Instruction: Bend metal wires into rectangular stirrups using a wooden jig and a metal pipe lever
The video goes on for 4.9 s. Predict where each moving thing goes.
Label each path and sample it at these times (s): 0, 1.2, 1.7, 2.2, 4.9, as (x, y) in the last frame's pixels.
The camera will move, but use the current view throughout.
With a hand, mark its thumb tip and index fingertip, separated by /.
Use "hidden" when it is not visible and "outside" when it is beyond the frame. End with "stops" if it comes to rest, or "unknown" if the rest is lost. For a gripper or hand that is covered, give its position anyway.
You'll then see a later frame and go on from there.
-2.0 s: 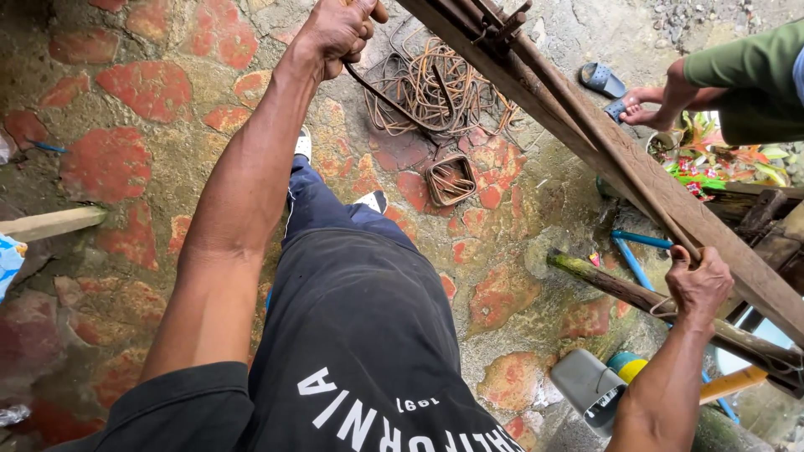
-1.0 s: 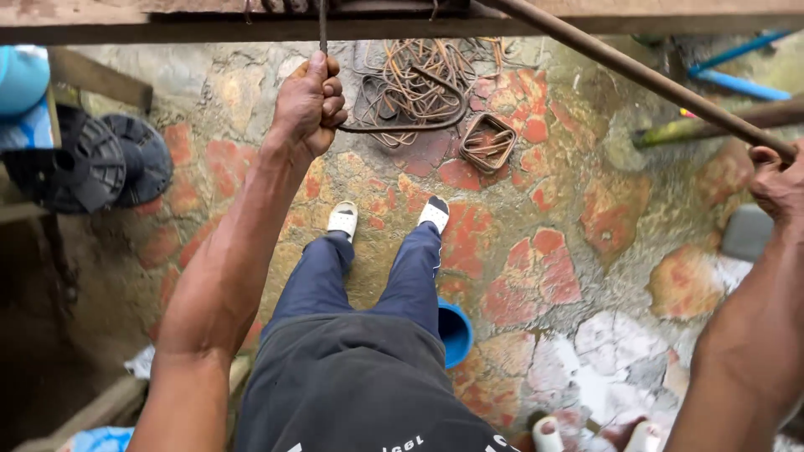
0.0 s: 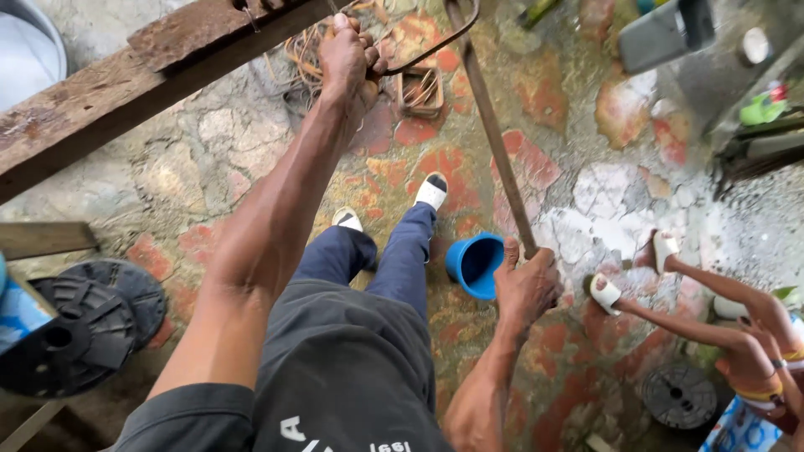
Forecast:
metal pipe lever: (492, 141) (461, 90) (483, 94) (482, 101) hidden
bent metal wire stirrup: (412, 28) (378, 10) (378, 8) outside (384, 3)
left hand: (344, 19)/(352, 25) (308, 18)/(330, 28) (316, 15)/(334, 33) (320, 12)/(335, 30) (320, 31)/(335, 26)
right hand: (514, 236)/(533, 260) (526, 203)/(515, 229) (538, 218)/(547, 247) (535, 216)/(537, 256) unknown

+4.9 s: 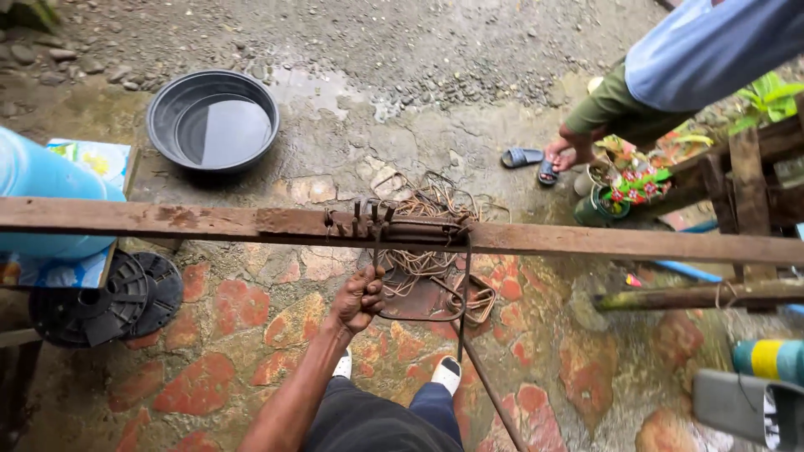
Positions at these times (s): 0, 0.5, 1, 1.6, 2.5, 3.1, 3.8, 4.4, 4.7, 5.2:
metal pipe lever: hidden hidden (581, 385) (561, 410) (530, 401) (515, 382) (631, 277) (548, 290) (504, 316) (560, 361)
bent metal wire stirrup: (422, 276) (521, 225) (467, 231) (418, 249) (414, 256) (417, 260) stops
left hand: (370, 266)/(382, 269) (452, 172)/(476, 205) (440, 223)/(452, 248) (331, 269)/(361, 262) (355, 255)/(369, 270) (359, 258)/(369, 272) (357, 253)/(371, 266) (358, 256)/(371, 268) stops

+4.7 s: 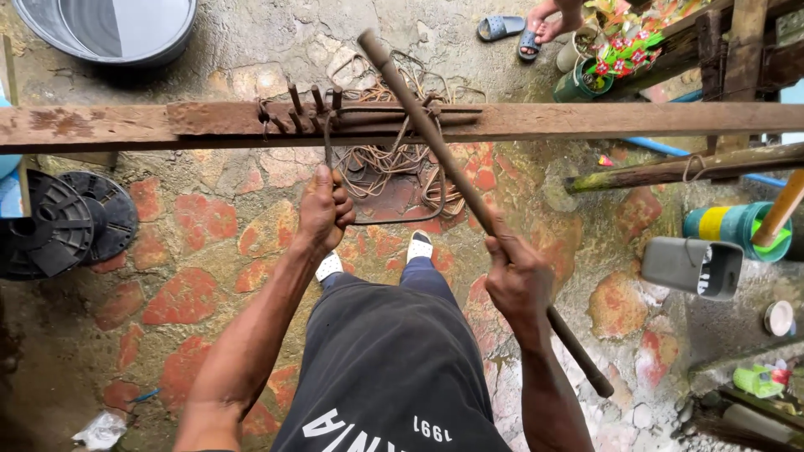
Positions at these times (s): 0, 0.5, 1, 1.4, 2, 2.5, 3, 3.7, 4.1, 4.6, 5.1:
metal pipe lever: (484, 216) (539, 256) (574, 241) (567, 179) (593, 110) (589, 114) (578, 106) (562, 116) (562, 98) (568, 102) (545, 120)
left hand: (320, 165)/(336, 181) (320, 165)/(338, 179) (328, 162)/(340, 179) (327, 162)/(341, 181) (332, 164)/(348, 181) (329, 165)/(345, 184) (331, 161)/(343, 184) (335, 158)/(344, 181) (326, 161)/(340, 175) (329, 162)/(348, 177) (321, 169)/(335, 189)
right hand: (487, 239)/(487, 214) (533, 280)/(550, 257) (575, 253)/(579, 229) (581, 192)/(586, 173) (600, 112)/(603, 100) (642, 130)/(652, 84) (674, 127)/(701, 131) (684, 147)/(703, 162) (688, 111)/(708, 127) (702, 121)/(707, 137) (691, 136)/(694, 152)

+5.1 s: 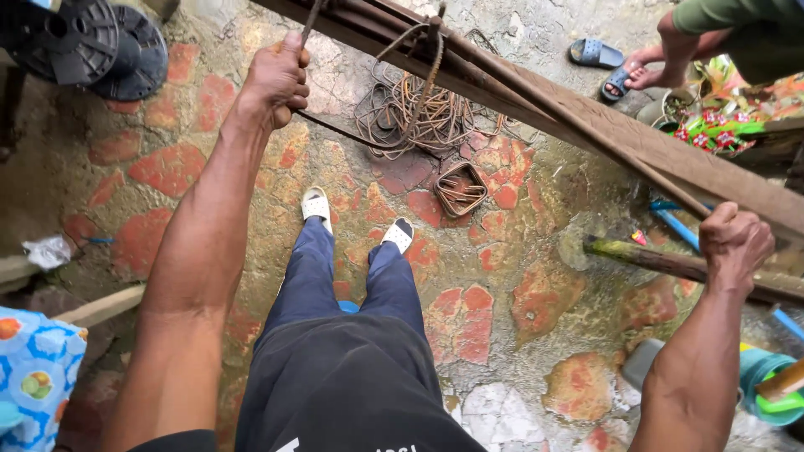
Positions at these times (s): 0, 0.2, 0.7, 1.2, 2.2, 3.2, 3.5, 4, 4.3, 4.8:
metal pipe lever: (584, 129) (586, 125) (572, 200) (388, 223) (385, 229) (278, 132) (294, 155) (313, 152) (351, 230) (514, 316)
bent metal wire stirrup: (368, 75) (367, 67) (373, 61) (398, 53) (379, 55) (384, 61) (388, 54) (381, 61) (377, 55) (390, 58)
left hand: (296, 27)/(304, 59) (296, 24)/(301, 58) (304, 4)/(309, 38) (348, 16)/(342, 44) (312, 4)/(321, 46) (321, 29)/(328, 64) (327, 33)/(342, 35) (331, 39)/(330, 61) (320, 33)/(325, 62) (330, 32)/(336, 61)
right hand: (736, 207)/(731, 230) (737, 214)/(729, 234) (638, 328)/(632, 341) (334, 334)/(335, 352) (329, 359)/(310, 379) (131, 174)/(111, 184) (198, 210)/(182, 210) (250, 168)/(236, 187) (326, 216)/(316, 219) (497, 296)/(488, 312)

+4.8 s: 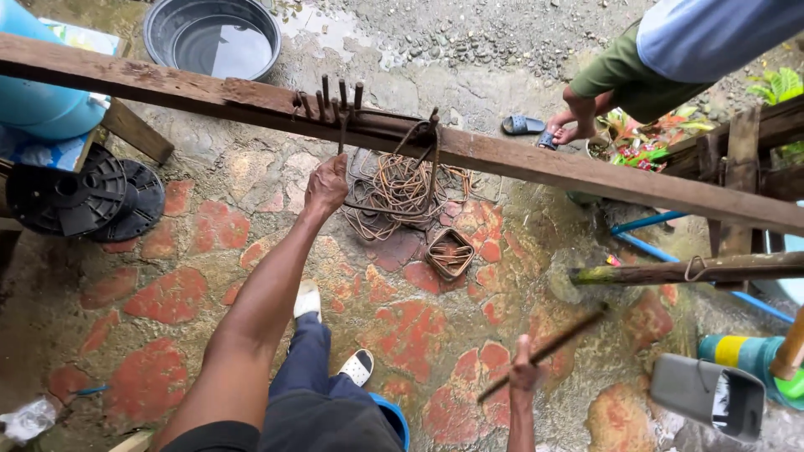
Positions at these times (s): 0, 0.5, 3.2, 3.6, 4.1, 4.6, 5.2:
metal pipe lever: (543, 353) (482, 322) (518, 367) outside outside (503, 399) (390, 292)
bent metal wire stirrup: (389, 163) (376, 152) (384, 271) (426, 316) (420, 220) hidden hidden
left hand: (343, 154)/(346, 174) (331, 141)/(325, 169) (365, 276)/(370, 281) (413, 314)/(416, 315) (431, 236)/(425, 236) (319, 325)/(309, 328) (201, 392)/(205, 392)
right hand: (521, 338)/(519, 356) (477, 313)/(476, 306) (501, 391)/(494, 402) outside outside (478, 406)/(472, 420) (375, 298)/(388, 305)

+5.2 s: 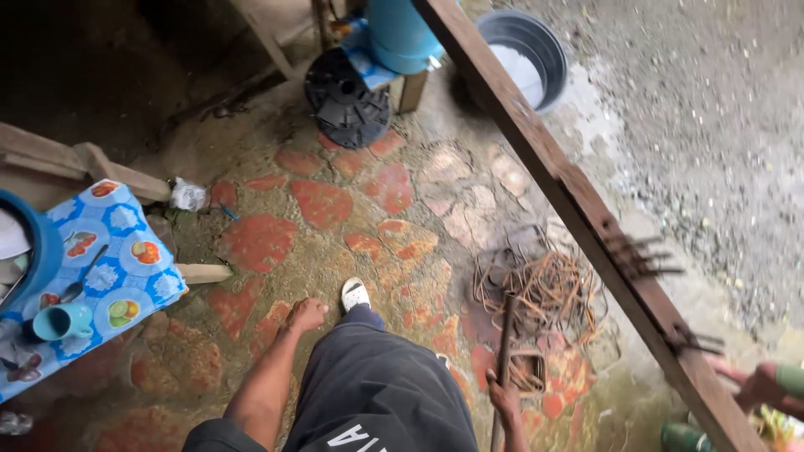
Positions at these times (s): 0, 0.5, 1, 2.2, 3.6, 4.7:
metal pipe lever: (502, 374) (432, 267) hidden hidden (280, 221) (248, 365)
straight metal rod: hidden hidden hidden hidden outside (455, 128)
left hand: (328, 305)/(325, 305) (245, 266)/(239, 286) (251, 230)/(249, 238) outside outside (441, 40)/(433, 16)
right hand: (489, 368)/(489, 380) (418, 262)/(424, 273) (376, 169)/(385, 176) (200, 232)/(190, 239) (292, 202)/(275, 219) (240, 353)/(222, 359)

